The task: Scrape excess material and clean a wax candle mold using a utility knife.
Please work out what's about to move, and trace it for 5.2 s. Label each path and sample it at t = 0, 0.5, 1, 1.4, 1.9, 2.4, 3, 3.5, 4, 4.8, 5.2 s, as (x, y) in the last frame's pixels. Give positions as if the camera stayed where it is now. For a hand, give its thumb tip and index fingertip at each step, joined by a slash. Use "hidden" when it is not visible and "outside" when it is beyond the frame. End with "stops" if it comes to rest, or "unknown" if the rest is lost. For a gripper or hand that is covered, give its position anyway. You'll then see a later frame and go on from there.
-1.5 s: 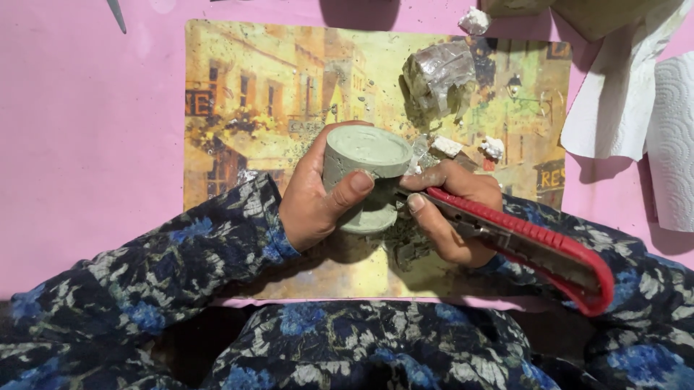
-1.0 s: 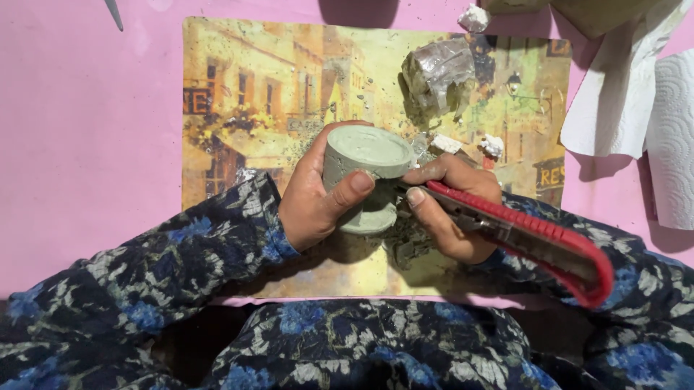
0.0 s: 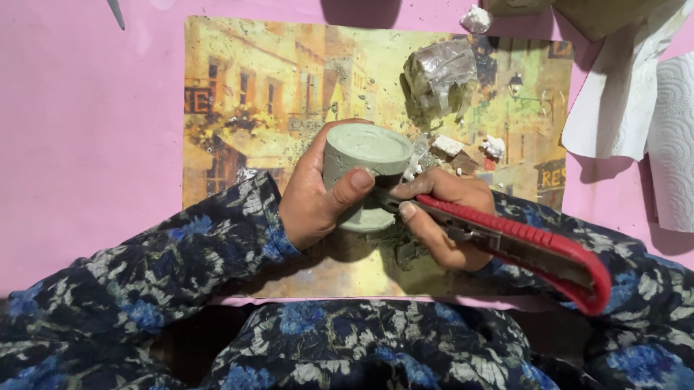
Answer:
red utility knife: (502, 241) (506, 238) (512, 229) (497, 247) (508, 237) (509, 240) (515, 251) (527, 246) (526, 249) (525, 238) (536, 246)
right hand: (410, 206)/(404, 194) (412, 195)/(410, 183) (417, 191)/(414, 181) (409, 199)/(407, 191) (416, 194)/(412, 184) (417, 198)/(415, 190) (421, 202)/(416, 194) (427, 203)/(420, 191) (426, 208)/(418, 197) (426, 206)/(417, 193) (429, 211)/(421, 198)

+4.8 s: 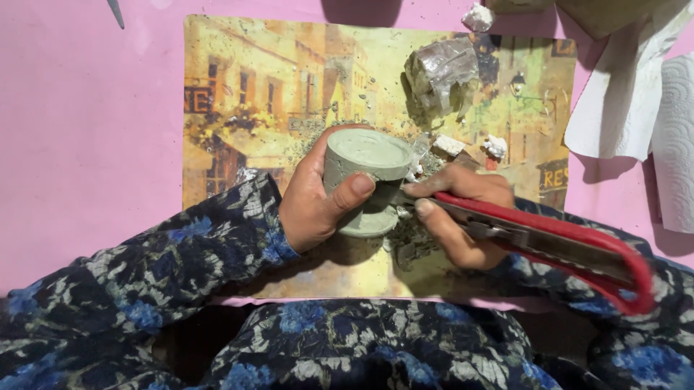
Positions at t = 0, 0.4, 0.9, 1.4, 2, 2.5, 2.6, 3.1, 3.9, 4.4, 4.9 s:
red utility knife: (529, 237) (540, 245) (522, 236) (529, 240) (528, 234) (542, 225) (532, 228) (535, 232) (542, 230) (527, 233) (531, 237)

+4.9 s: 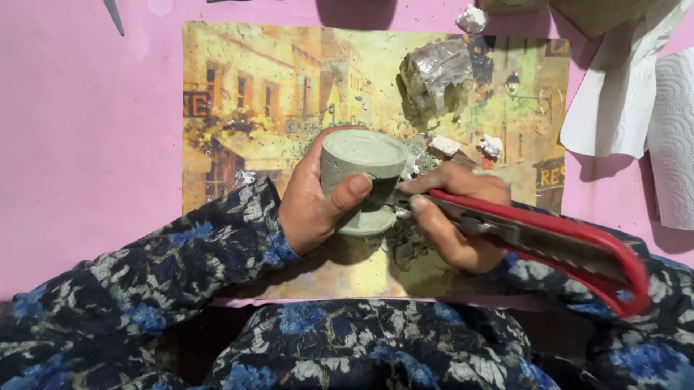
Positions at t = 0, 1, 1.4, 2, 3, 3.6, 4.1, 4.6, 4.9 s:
red utility knife: (526, 237) (518, 239) (518, 240) (553, 234) (518, 241) (519, 239) (512, 266) (506, 251) (502, 262)
right hand: (423, 202)/(415, 189) (419, 201)/(412, 190) (420, 205)/(409, 192) (435, 202)/(424, 192) (418, 202)/(407, 189) (420, 192)/(413, 182) (421, 205)/(413, 196) (419, 186)/(412, 180) (413, 199)/(407, 191)

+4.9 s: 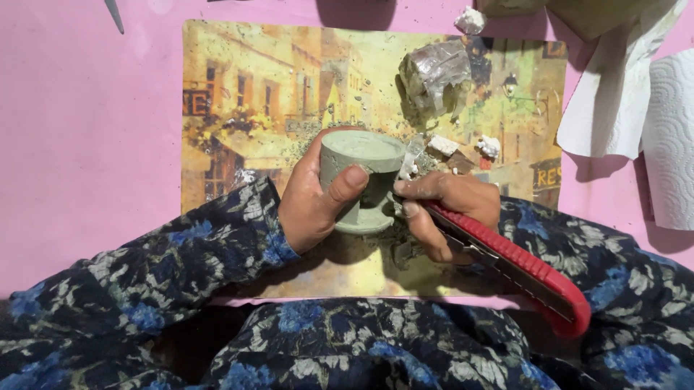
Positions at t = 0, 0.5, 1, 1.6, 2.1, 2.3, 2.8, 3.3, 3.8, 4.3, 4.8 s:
red utility knife: (499, 258) (503, 262) (482, 272) (503, 253) (508, 235) (510, 237) (493, 232) (483, 245) (484, 237) (490, 244) (502, 239)
left hand: (360, 173)/(363, 136) (361, 173)/(362, 133) (356, 164)/(360, 135) (356, 166)/(360, 135) (357, 169)/(360, 134) (356, 166)/(360, 133) (354, 165)/(361, 131) (351, 164)/(361, 133) (356, 164)/(366, 136) (349, 160)/(362, 136) (350, 165)/(362, 134)
right hand: (412, 197)/(407, 189) (421, 183)/(415, 178) (411, 203)/(407, 187) (422, 191)/(419, 180) (423, 182)/(417, 170) (418, 197)/(411, 187) (409, 184)/(405, 170) (403, 190)/(412, 178) (401, 183)/(403, 175) (407, 191)/(402, 180) (406, 181)/(404, 176)

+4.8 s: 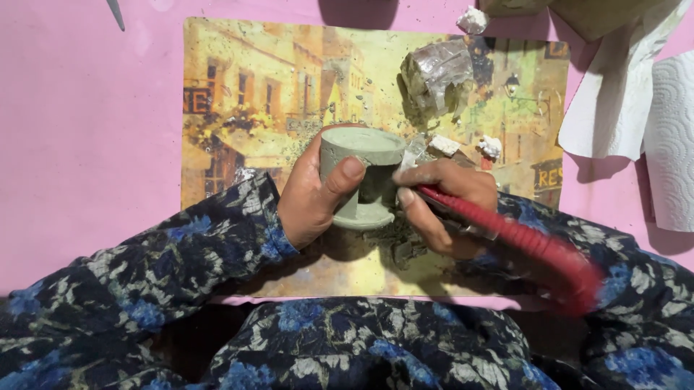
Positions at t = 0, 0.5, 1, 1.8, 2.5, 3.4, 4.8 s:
grey-green cylindrical candle mold: (361, 177) (363, 173) (375, 168) (383, 174) (386, 188) (379, 199) (365, 197)
red utility knife: (504, 238) (527, 265) (547, 291) (585, 300) (596, 257) (585, 233) (576, 232)
left hand: (353, 165)/(365, 135) (364, 186)/(363, 127) (393, 190)/(417, 145) (380, 232)/(390, 125) (384, 236)/(389, 213) (360, 242)/(392, 136) (374, 201)/(385, 156)
right hand: (409, 181)/(406, 177) (432, 212)/(429, 200) (455, 236)/(451, 220) (481, 247)/(474, 241) (507, 224)/(506, 206) (507, 204)/(498, 183) (497, 195)/(490, 179)

